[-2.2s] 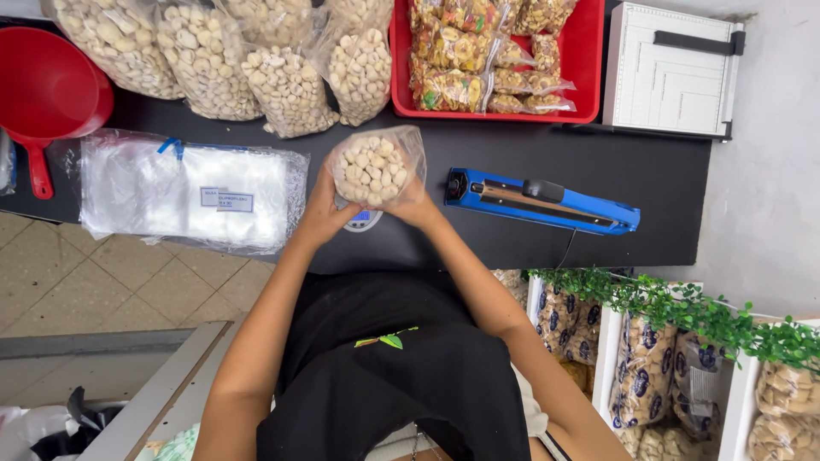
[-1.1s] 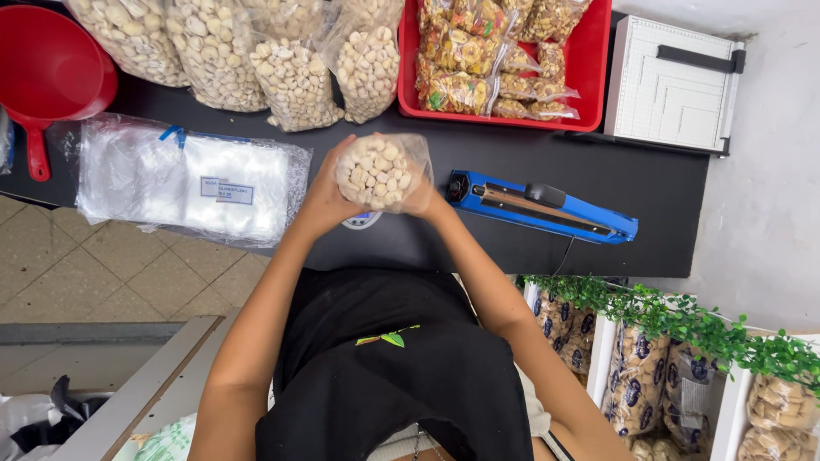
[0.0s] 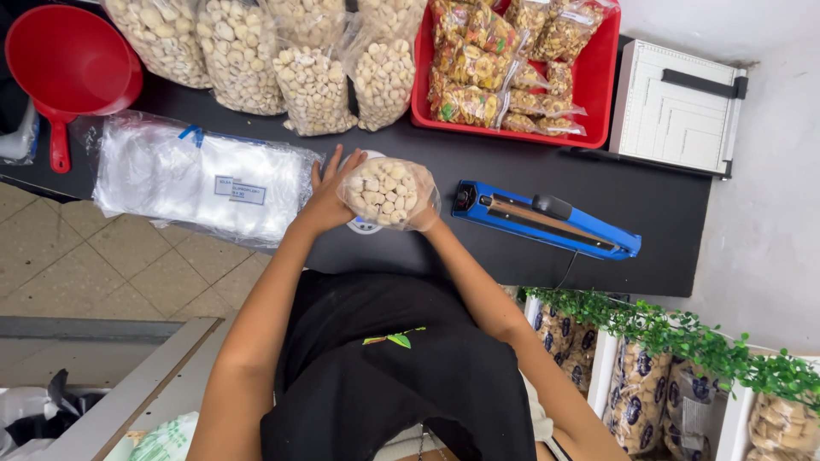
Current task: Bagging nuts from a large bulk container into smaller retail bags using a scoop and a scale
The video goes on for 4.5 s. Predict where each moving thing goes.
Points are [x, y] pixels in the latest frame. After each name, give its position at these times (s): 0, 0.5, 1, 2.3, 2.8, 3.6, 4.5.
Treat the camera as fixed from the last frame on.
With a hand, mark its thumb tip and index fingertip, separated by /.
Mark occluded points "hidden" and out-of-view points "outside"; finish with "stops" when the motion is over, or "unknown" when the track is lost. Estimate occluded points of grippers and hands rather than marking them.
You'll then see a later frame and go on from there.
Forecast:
small clear plastic bag of nuts: [386, 192] [386, 189] [387, 189] [295, 249] [267, 427] outside outside
left hand: [366, 213]/[364, 153] [389, 235]/[361, 143] [333, 240]/[261, 151] [327, 288]/[264, 216] [292, 417]/[238, 409] outside outside
right hand: [370, 227]/[390, 141] [389, 234]/[415, 148] [433, 235]/[476, 157] [313, 285]/[291, 213] [294, 441]/[242, 400] outside outside

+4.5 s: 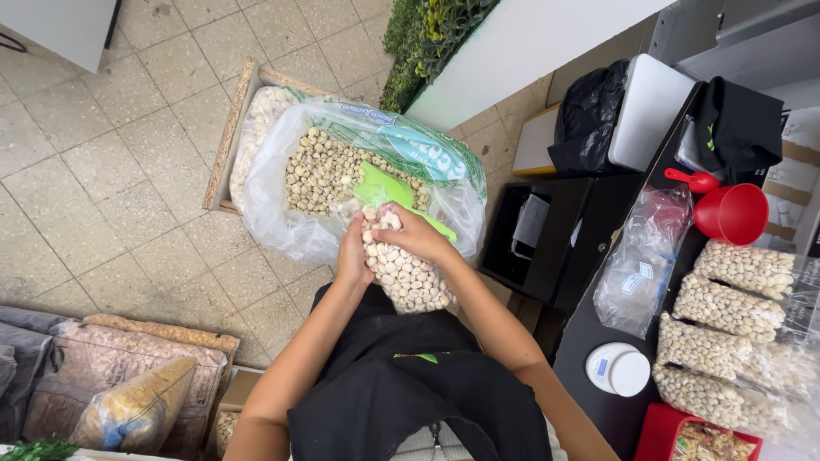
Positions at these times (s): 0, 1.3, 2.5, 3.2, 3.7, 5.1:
small clear plastic bag of nuts: [402, 265] [406, 269] [577, 328] [650, 422] [671, 420] [664, 404]
left hand: [361, 210]/[378, 212] [371, 222]/[385, 224] [552, 341]/[598, 295] [630, 427]/[670, 402] [686, 439]/[731, 424] [651, 341]/[688, 303]
right hand: [366, 239]/[370, 219] [380, 229]/[390, 220] [624, 379]/[627, 364] outside [660, 415]/[686, 424] [630, 445]/outside

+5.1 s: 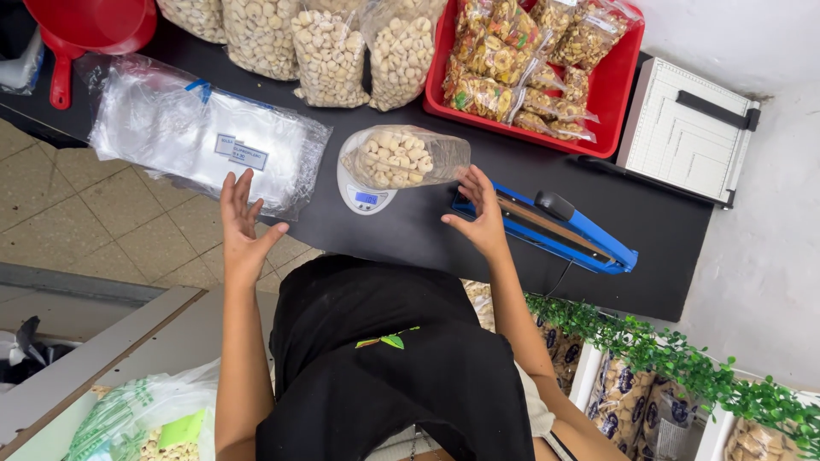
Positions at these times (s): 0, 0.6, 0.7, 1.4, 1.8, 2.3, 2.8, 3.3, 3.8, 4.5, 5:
small clear plastic bag of nuts: [397, 159] [397, 157] [392, 147] [309, 292] [264, 379] outside outside outside outside outside outside
left hand: [290, 224]/[228, 173] [402, 212]/[365, 124] [409, 192]/[368, 118] [329, 314]/[260, 291] [277, 405]/[227, 403] outside outside outside outside outside outside
right hand: [440, 218]/[474, 165] [386, 200]/[415, 118] [390, 193]/[412, 114] [317, 348]/[283, 286] [279, 429]/[226, 401] outside outside outside outside outside outside

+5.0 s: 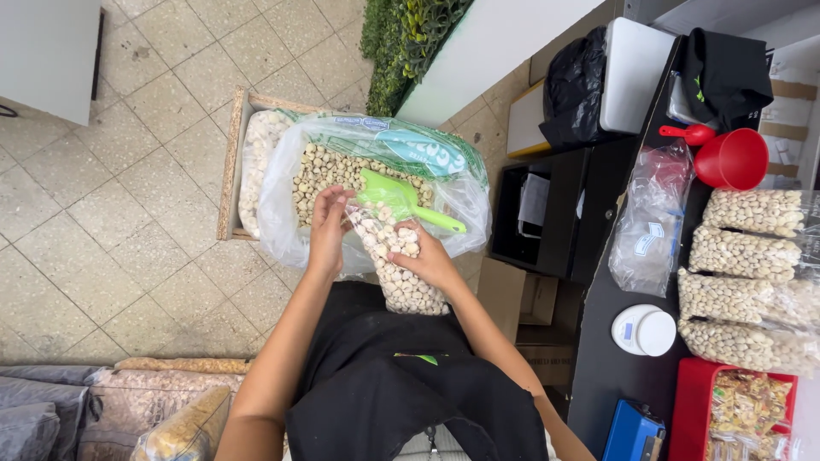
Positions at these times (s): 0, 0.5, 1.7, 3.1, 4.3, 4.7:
small clear plastic bag of nuts: [402, 264] [407, 266] [415, 263] [427, 248] [410, 245] [403, 251]
left hand: [342, 198]/[341, 189] [375, 214]/[380, 225] [360, 223]/[368, 212] [403, 254]/[413, 249] [303, 200]/[316, 206] [366, 234]/[371, 234]
right hand: [386, 257]/[394, 224] [389, 263]/[391, 231] [403, 263]/[408, 224] [450, 251]/[439, 215] [454, 224]/[429, 218] [441, 228]/[415, 224]

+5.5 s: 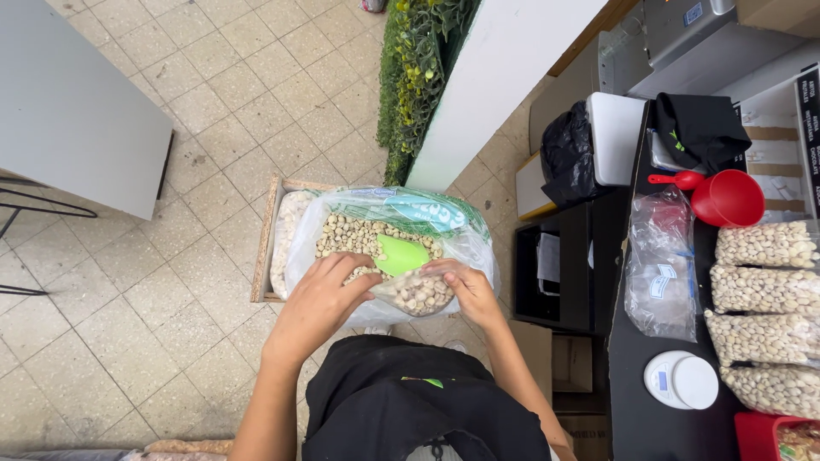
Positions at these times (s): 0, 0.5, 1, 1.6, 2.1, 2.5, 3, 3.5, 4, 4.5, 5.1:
small clear plastic bag of nuts: [420, 292] [417, 295] [421, 303] [428, 304] [421, 300] [426, 292] [451, 299] [532, 319] [611, 336] [704, 369] [779, 408]
left hand: [373, 293]/[373, 283] [361, 279]/[359, 283] [420, 304]/[420, 282] [446, 285]/[447, 278] [427, 286]/[428, 256] [414, 315]/[398, 256] [439, 285]/[448, 280] [526, 295]/[535, 298] [622, 313]/[627, 316] [743, 344]/[743, 348] [762, 418]/[809, 387]
right hand: [446, 271]/[426, 272] [443, 277]/[423, 278] [430, 280]/[417, 284] [436, 280]/[433, 290] [434, 274]/[419, 277] [462, 266]/[440, 265] [486, 275]/[461, 272] [574, 308]/[542, 297] [577, 361]/[606, 310] [645, 372]/[684, 347] [736, 407]/[797, 423]

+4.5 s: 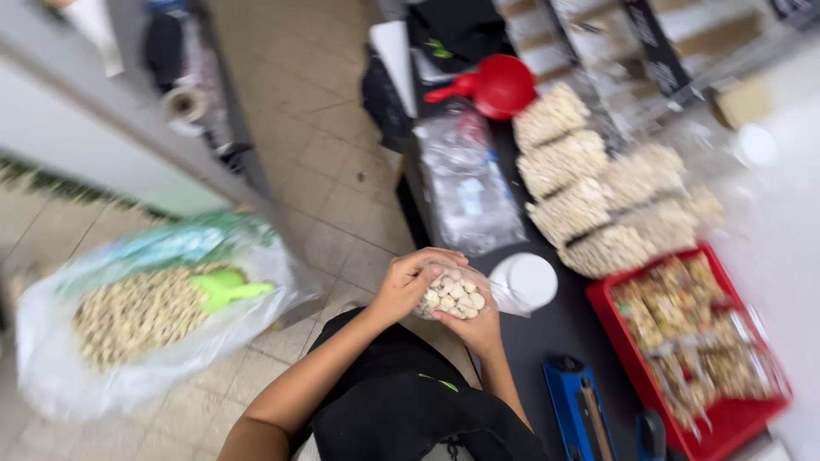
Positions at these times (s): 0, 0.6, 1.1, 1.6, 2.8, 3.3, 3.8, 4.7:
small clear plastic bag of nuts: [455, 295] [562, 290] [565, 278] [565, 276] [507, 268] [363, 298] [257, 328] [199, 331]
left hand: [443, 265]/[457, 265] [540, 311]/[577, 258] [535, 292]/[575, 251] [523, 278]/[548, 223] [507, 296]/[508, 243] [362, 287]/[349, 259] [208, 319]/[210, 311] [143, 329]/[137, 320]
right hand: [428, 316]/[461, 271] [533, 305]/[590, 293] [537, 297]/[600, 278] [549, 319]/[618, 303] [483, 292]/[518, 254] [352, 316]/[359, 261] [230, 340]/[231, 293] [171, 343]/[176, 303]

